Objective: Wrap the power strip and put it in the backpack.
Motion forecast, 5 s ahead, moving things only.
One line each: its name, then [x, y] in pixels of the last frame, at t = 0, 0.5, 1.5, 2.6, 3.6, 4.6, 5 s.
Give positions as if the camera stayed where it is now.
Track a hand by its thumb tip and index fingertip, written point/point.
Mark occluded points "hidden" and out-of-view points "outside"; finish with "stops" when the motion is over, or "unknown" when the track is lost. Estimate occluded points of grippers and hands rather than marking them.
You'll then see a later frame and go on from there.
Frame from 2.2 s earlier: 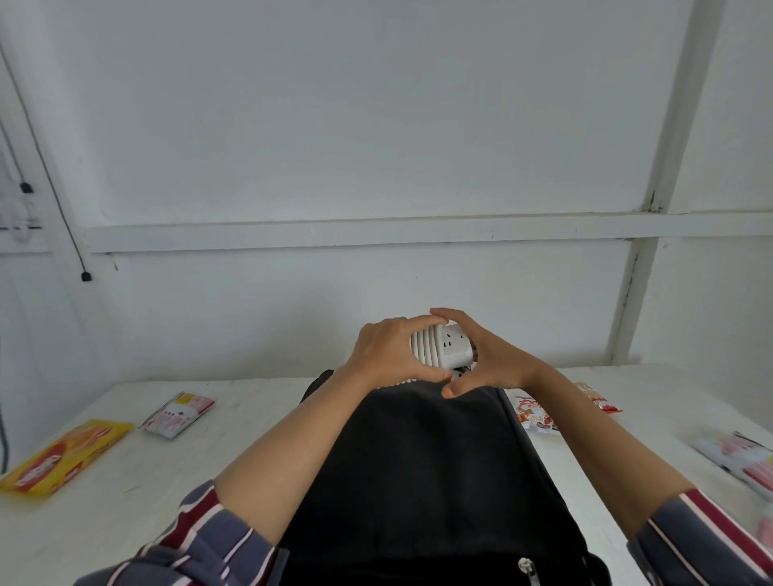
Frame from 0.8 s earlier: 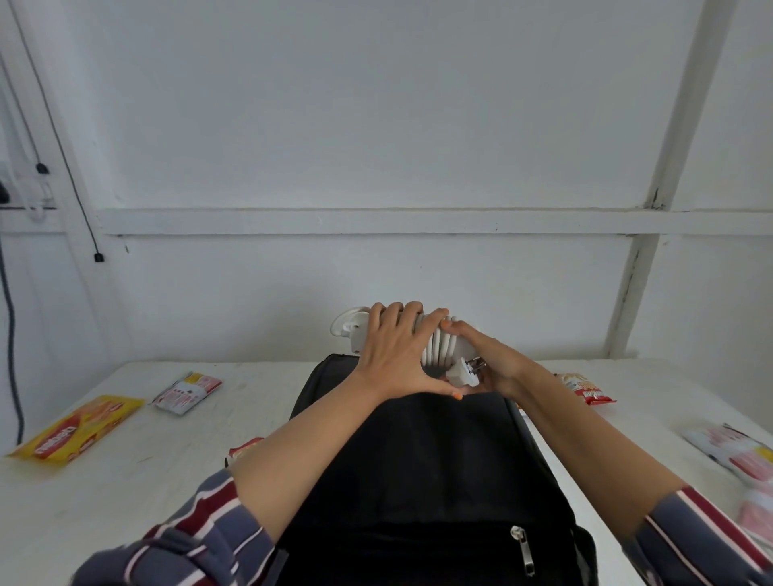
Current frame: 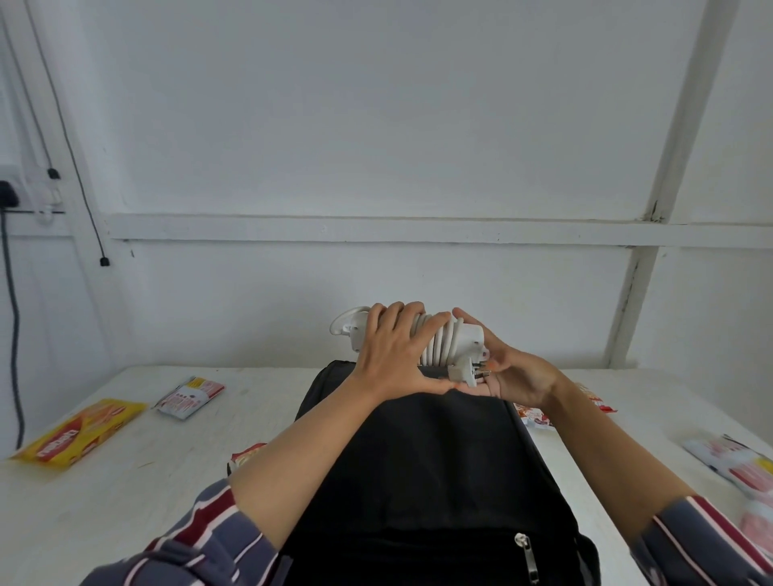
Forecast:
white power strip with wrapped cord: [420, 341] [432, 338] [433, 361] [439, 525] outside [406, 567] [412, 555]
black backpack: [432, 486] [432, 486] [432, 486] [432, 486] [416, 520] [416, 534] [416, 534]
left hand: [460, 373]/[438, 313] [473, 368]/[452, 308] [440, 404]/[441, 322] outside [361, 534]/[383, 506] outside/[410, 491] outside/[420, 504]
right hand: [479, 373]/[447, 316] [449, 375]/[476, 292] [460, 388]/[460, 337] [484, 583]/[494, 498] outside/[554, 564] outside/[477, 518] outside/[485, 531]

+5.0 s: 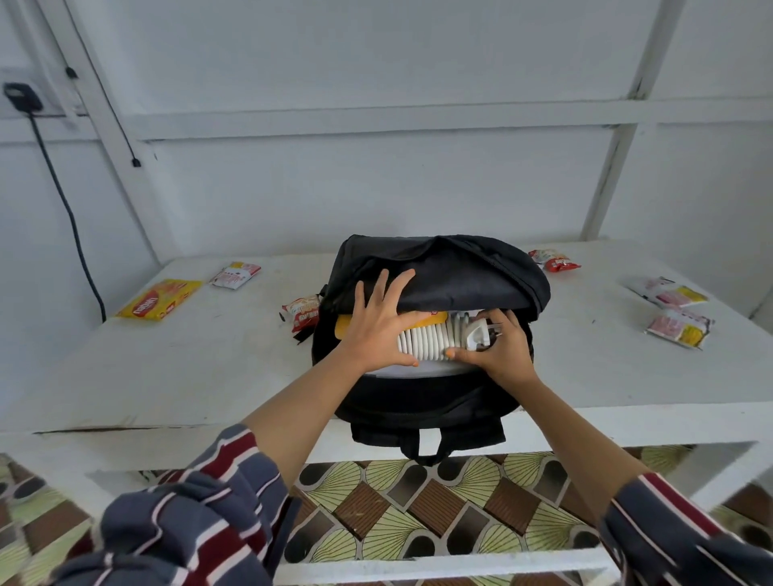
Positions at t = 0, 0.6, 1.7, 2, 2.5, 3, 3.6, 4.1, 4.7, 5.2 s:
white power strip with wrapped cord: [423, 338] [425, 340] [429, 343] [428, 342] [429, 337] [431, 341] [429, 338] [430, 338] [434, 334] [436, 326]
left hand: [416, 360]/[428, 310] [415, 371]/[428, 332] [427, 360]/[456, 314] [422, 355]/[451, 314] [427, 352]/[449, 312] [421, 348]/[450, 315] [410, 372]/[432, 327] [412, 366]/[450, 310] [418, 362]/[444, 307] [412, 359]/[436, 304]
right hand: [447, 354]/[472, 322] [446, 354]/[471, 325] [446, 361]/[470, 334] [455, 368]/[463, 340] [461, 367]/[448, 359] [448, 362]/[449, 361] [444, 352]/[473, 309] [457, 348]/[451, 311] [460, 338]/[481, 318] [447, 375]/[463, 371]

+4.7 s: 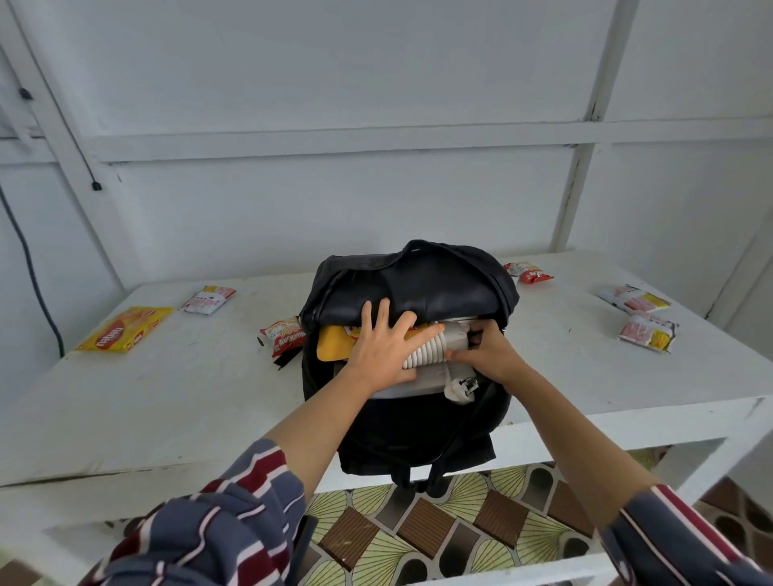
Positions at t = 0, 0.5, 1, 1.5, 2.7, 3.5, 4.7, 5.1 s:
left hand: [403, 381]/[427, 325] [397, 378]/[419, 322] [417, 362]/[439, 319] [399, 355]/[425, 319] [395, 389]/[409, 342] [396, 376]/[408, 336] [403, 366]/[405, 328] [400, 372]/[407, 336]
right hand: [444, 355]/[464, 333] [434, 394]/[450, 388] [427, 388]/[418, 381] [434, 382]/[444, 381] [445, 349]/[447, 335] [433, 352]/[437, 333] [431, 339]/[428, 320] [429, 342]/[421, 331]

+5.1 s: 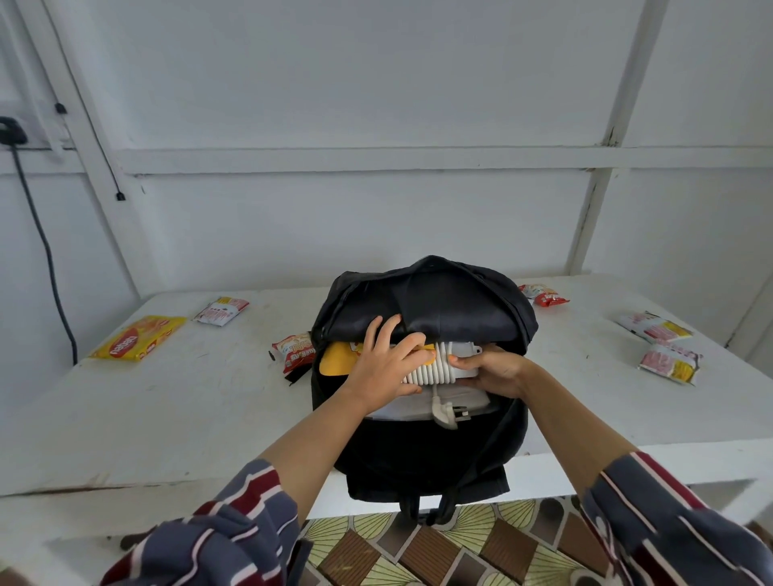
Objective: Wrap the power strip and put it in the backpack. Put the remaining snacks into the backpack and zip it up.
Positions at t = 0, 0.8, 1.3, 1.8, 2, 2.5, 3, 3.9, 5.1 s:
white power strip with wrapped cord: [426, 366] [427, 368] [432, 369] [421, 381] hidden hidden hidden hidden hidden
red and orange snack packet: [292, 352] [292, 352] [292, 352] [292, 352] [292, 352] [292, 352] [292, 352] [298, 358] [300, 312]
pink, white and yellow sachet: [221, 311] [221, 311] [221, 311] [221, 311] [221, 311] [221, 311] [221, 311] [221, 311] [256, 280]
left hand: [413, 393]/[421, 357] [410, 402]/[420, 363] [417, 368]/[426, 355] [357, 285]/[364, 276] [380, 342]/[384, 346] [376, 396]/[379, 383] [269, 359]/[272, 345] [205, 345]/[212, 329] [258, 295]/[259, 274]
right hand: [444, 364]/[436, 352] [448, 351]/[455, 352] [496, 370]/[506, 378] [516, 312]/[503, 302] [494, 364]/[486, 333] [484, 381]/[476, 335] [366, 350]/[361, 315] [273, 353]/[282, 333] [269, 306]/[273, 290]

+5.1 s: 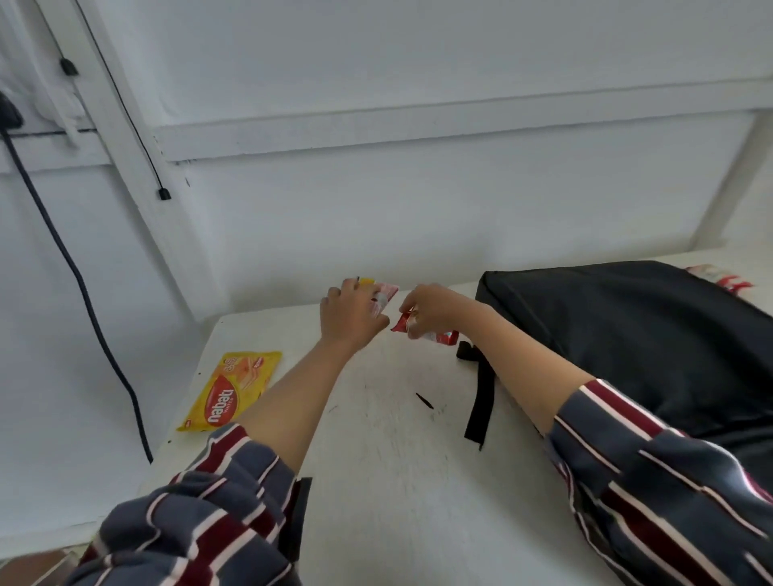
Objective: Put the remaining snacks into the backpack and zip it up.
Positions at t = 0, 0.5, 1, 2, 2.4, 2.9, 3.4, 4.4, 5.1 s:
black backpack: [640, 362] [640, 362] [640, 362] [650, 416] [655, 420] [657, 426] [650, 423] [667, 426] [662, 418]
red and orange snack packet: [426, 329] [619, 322] [756, 370] outside outside [763, 413] [705, 382] hidden hidden
pink, white and yellow sachet: [374, 296] [541, 287] [677, 333] [720, 353] [743, 348] [757, 343] [761, 336] [756, 324] [725, 328]
left hand: [383, 315]/[372, 286] [553, 317]/[536, 272] [683, 374]/[657, 315] [720, 416]/[706, 401] [720, 373]/[711, 370] [726, 353]/[727, 358] [732, 355]/[738, 360] [735, 340]/[731, 341] [734, 369]/[734, 364]
right hand: [406, 331]/[398, 306] [593, 333]/[569, 287] [737, 385]/[700, 347] outside outside [769, 426]/[766, 381] [730, 371]/[746, 304] [737, 435]/[688, 384] [745, 323]/[699, 292]

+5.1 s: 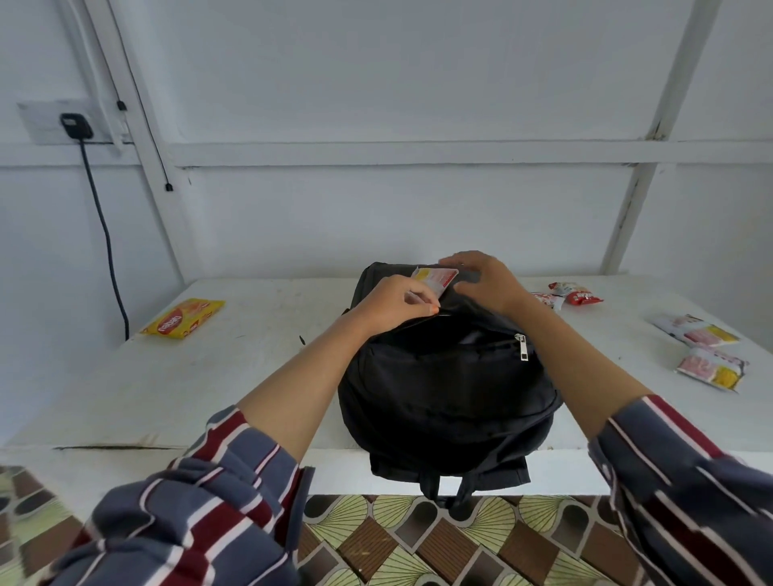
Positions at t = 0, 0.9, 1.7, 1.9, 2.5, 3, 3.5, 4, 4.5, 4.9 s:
black backpack: [447, 365] [451, 366] [447, 368] [447, 367] [449, 368] [449, 368] [451, 368] [446, 369] [413, 338] [413, 338]
pink, white and yellow sachet: [432, 283] [470, 274] [430, 342] [441, 336] [422, 329] [414, 312] hidden hidden hidden hidden
left hand: [436, 309]/[440, 307] [434, 277]/[437, 279] [434, 281]/[437, 283] [434, 282]/[437, 283] [434, 277]/[437, 279] [433, 278]/[437, 280] [431, 282]/[437, 285] [478, 287]/[447, 304] [575, 279]/[571, 279] [585, 283]/[580, 276]
right hand: [462, 286]/[440, 265] [497, 290]/[486, 264] [465, 340]/[442, 323] [477, 333]/[460, 313] [425, 366]/[413, 345] [413, 348]/[403, 330] [408, 334]/[400, 314] [512, 348]/[499, 332] [603, 311]/[596, 297] [612, 298]/[604, 284]

